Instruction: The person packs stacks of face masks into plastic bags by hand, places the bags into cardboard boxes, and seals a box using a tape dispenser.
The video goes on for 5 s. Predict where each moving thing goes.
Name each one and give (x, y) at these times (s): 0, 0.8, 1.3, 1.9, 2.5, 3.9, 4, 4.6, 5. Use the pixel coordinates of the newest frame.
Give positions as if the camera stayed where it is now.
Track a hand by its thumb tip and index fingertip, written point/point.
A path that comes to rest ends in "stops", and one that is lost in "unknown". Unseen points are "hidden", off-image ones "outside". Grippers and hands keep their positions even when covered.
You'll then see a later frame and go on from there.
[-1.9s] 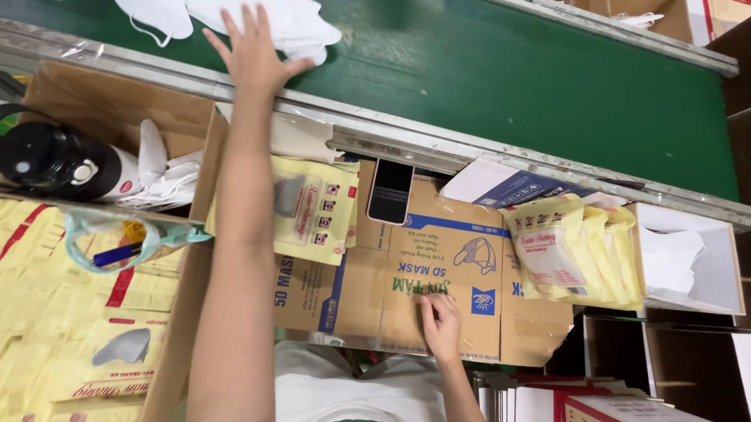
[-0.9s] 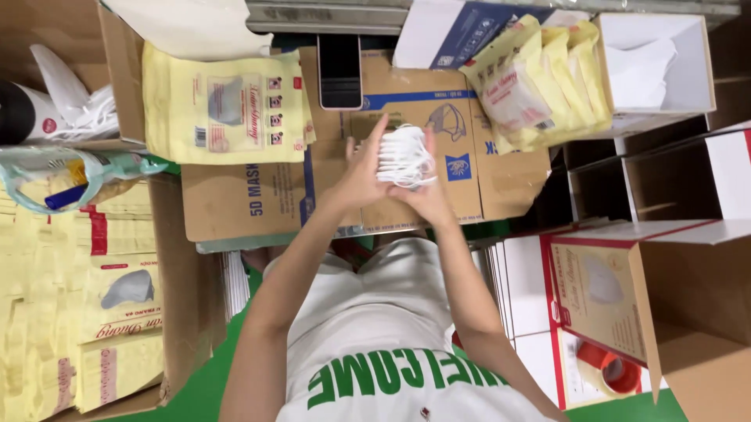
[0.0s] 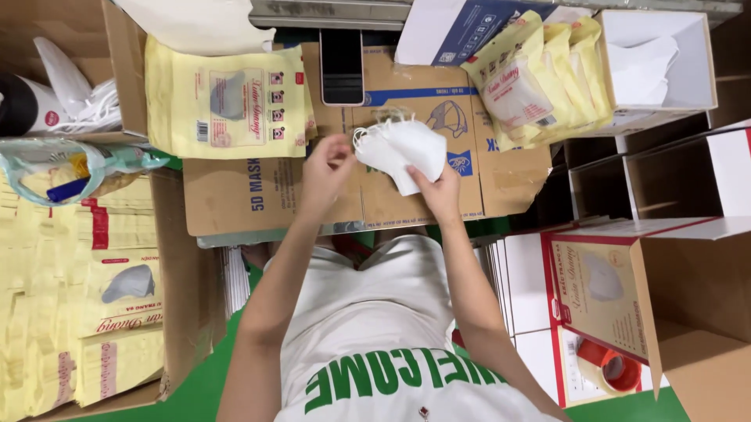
stack of white face masks: (405, 152) (401, 166) (406, 173) (397, 183) (399, 187) (391, 206) (376, 192) (397, 185) (410, 176)
yellow plastic mask bag: (232, 102) (232, 102) (232, 102) (232, 102) (232, 102) (221, 106) (221, 106) (256, 114) (384, 131)
left hand: (355, 159)/(344, 139) (323, 123)/(318, 111) (374, 160)/(373, 142) (287, 156)/(272, 75) (275, 159)/(273, 132) (285, 123)/(269, 119) (289, 124)/(268, 119) (297, 142)/(295, 132) (362, 167)/(358, 157)
right hand: (411, 170)/(420, 157) (418, 178)/(421, 167) (415, 185)/(415, 172) (424, 194)/(424, 181) (420, 196)/(421, 183) (416, 216)/(414, 197) (405, 216)/(406, 194) (409, 204)/(421, 175) (419, 181)/(428, 161)

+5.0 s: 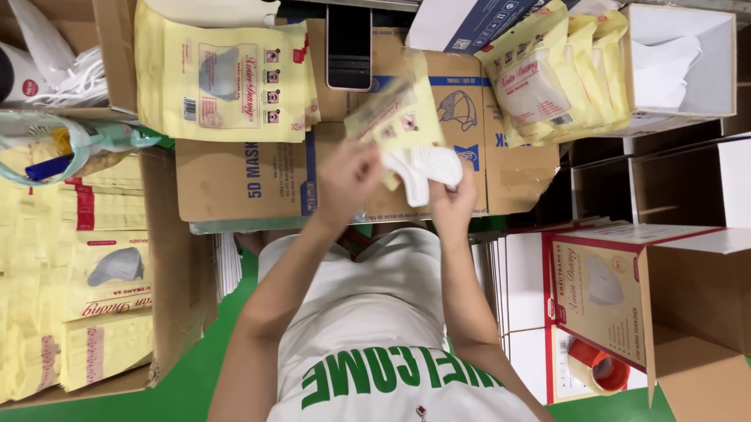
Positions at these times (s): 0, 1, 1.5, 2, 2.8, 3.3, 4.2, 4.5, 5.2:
yellow plastic mask bag: (397, 120) (369, 193) (385, 197) (384, 180) (403, 163) (497, 64) (506, 79) stops
stack of white face masks: hidden hidden hidden hidden hidden hidden outside outside (514, 130)
left hand: (372, 158)/(369, 146) (394, 185)/(379, 168) (397, 187)/(383, 174) (385, 147)/(381, 155) (378, 141)/(388, 143) (348, 123)/(361, 115) outside outside outside
right hand: (429, 174)/(440, 153) (441, 193)/(444, 163) (420, 203)/(416, 190) (433, 187)/(436, 163) (431, 191)/(456, 140) (486, 95)/(498, 64) (390, 163)/(390, 156) (391, 142)/(413, 107) (485, 145)/(507, 133)

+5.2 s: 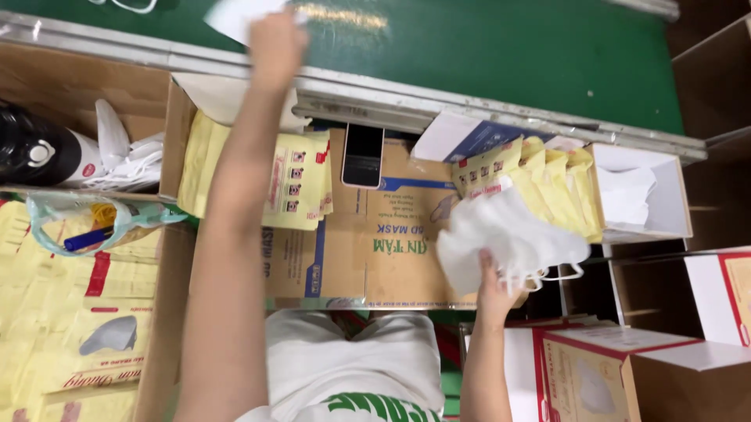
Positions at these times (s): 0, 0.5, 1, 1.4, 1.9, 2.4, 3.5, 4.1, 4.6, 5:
stack of white face masks: (507, 240) (426, 235) (412, 239) (409, 240) (418, 236) (391, 237) (373, 300) (376, 302) (389, 322) (392, 329)
left hand: (308, 35)/(303, 30) (404, 254)/(396, 184) (411, 270)/(396, 203) (405, 265)/(393, 220) (388, 272)/(388, 263) (374, 265)/(370, 251) (335, 301)/(341, 283) (338, 302)/(340, 285) (357, 319)/(360, 297) (338, 301)/(349, 311)
right hand: (482, 251)/(501, 242) (436, 261)/(445, 241) (396, 274)/(436, 216) (397, 276)/(439, 226) (424, 260)/(431, 246) (422, 285)/(434, 259) (533, 314)/(533, 274) (496, 340)/(505, 281) (430, 299)/(439, 275) (426, 333)/(450, 278)

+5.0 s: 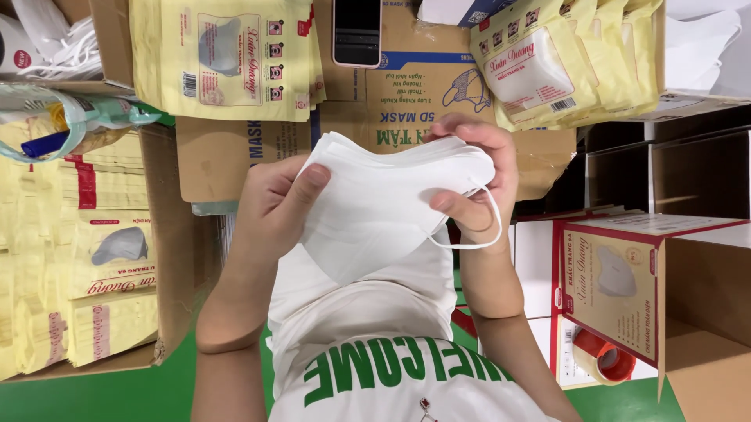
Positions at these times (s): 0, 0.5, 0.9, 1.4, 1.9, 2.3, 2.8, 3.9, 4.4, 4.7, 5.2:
stack of white face masks: (387, 202) (392, 218) (395, 226) (395, 231) (391, 201) (374, 120) (398, 154) (390, 133) (409, 121) (397, 114) (443, 147)
yellow plastic mask bag: (232, 56) (232, 56) (232, 56) (232, 56) (232, 56) (232, 56) (232, 56) (232, 56) (224, 37) (313, 59) (387, 95)
yellow plastic mask bag: hidden hidden hidden hidden hidden hidden hidden hidden hidden (242, 62) (279, 58)
left hand: (317, 170)/(336, 186) (320, 182)/(341, 205) (323, 185)/(339, 215) (331, 175)/(364, 206) (318, 160)/(345, 182) (329, 142)/(343, 154) (376, 162)/(376, 137) (373, 151)/(355, 116) (287, 70)/(279, 57) (355, 125)/(351, 108) (403, 145)/(394, 115)
right hand: (428, 204)/(460, 137) (453, 214)/(475, 159) (456, 225)/(478, 174) (455, 229)/(467, 178) (449, 183)/(446, 146) (387, 150)/(385, 133) (418, 176)/(412, 155) (431, 165)/(411, 145) (428, 141)/(438, 126) (422, 137)/(431, 114) (441, 148)/(469, 126)

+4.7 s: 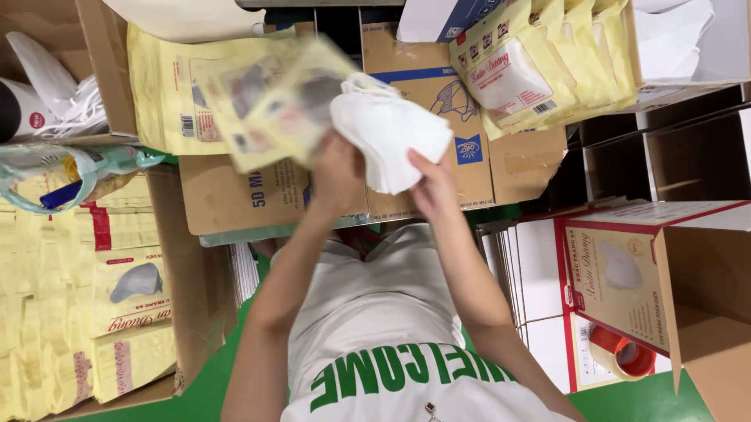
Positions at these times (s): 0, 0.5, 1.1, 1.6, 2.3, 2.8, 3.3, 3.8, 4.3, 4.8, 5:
stack of white face masks: (391, 135) (437, 163) hidden hidden hidden hidden hidden hidden hidden hidden hidden
yellow plastic mask bag: (303, 100) (370, 133) (373, 195) (384, 170) (446, 62) (446, 103) stops
yellow plastic mask bag: (241, 103) (274, 96) stops
stack of white face masks: hidden hidden hidden hidden hidden outside (464, 70) (413, 136) (397, 151) (432, 162) (433, 171)
left hand: (352, 150)/(346, 135) (397, 166)/(385, 139) (399, 179)/(381, 166) (386, 132)/(392, 133) (341, 98)/(321, 69) outside (435, 117)/(441, 37) (406, 183)/(383, 104) (394, 183)/(375, 129) (346, 130)/(343, 111) (339, 101)/(322, 83)
right hand: (417, 154)/(424, 131) (436, 163)/(460, 140) (427, 190)/(418, 166) (436, 168)/(439, 140) (477, 104)/(486, 60) (413, 133)/(408, 106) (435, 111)/(454, 80) (397, 188)/(436, 123) (390, 182)/(433, 116) (441, 181)/(449, 165) (451, 186)/(459, 169)

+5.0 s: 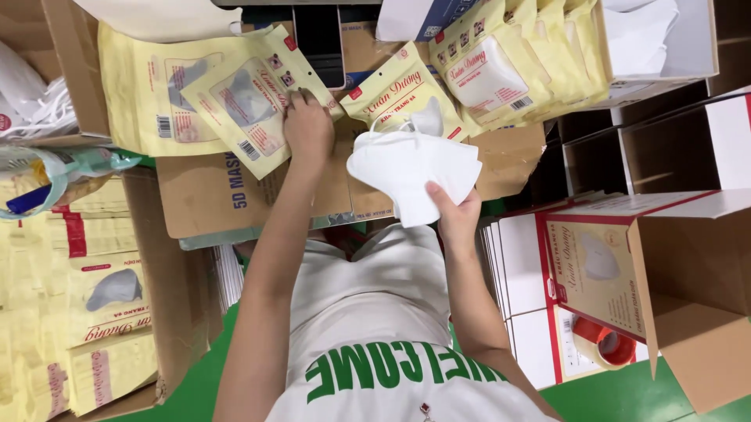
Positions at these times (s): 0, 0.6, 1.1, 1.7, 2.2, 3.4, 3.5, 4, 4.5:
yellow plastic mask bag: (401, 98) (401, 98) (401, 98) (401, 98) (401, 98) (401, 98) (401, 98) (401, 98) (418, 93)
yellow plastic mask bag: (258, 101) (247, 107) (251, 96) (369, 114) (375, 201) (372, 186) (373, 183) (381, 191) (469, 42)
stack of white face masks: (414, 171) (406, 214) (412, 187) (408, 186) (422, 199) hidden hidden hidden hidden
left hand: (321, 106)/(303, 89) (305, 121)/(296, 100) (289, 155)/(287, 135) (345, 155)/(342, 145) (383, 209)/(382, 175) (391, 148)/(391, 136) (394, 150)/(394, 140) (398, 169)/(401, 152) (381, 113)/(361, 103)
right hand: (433, 185)/(440, 169) (425, 231)/(432, 216) (419, 208)/(431, 193) (417, 194)/(428, 173) (425, 203)/(430, 179) (419, 171)/(418, 167) (417, 173)/(416, 168) (417, 180)/(413, 172) (466, 92)/(495, 35)

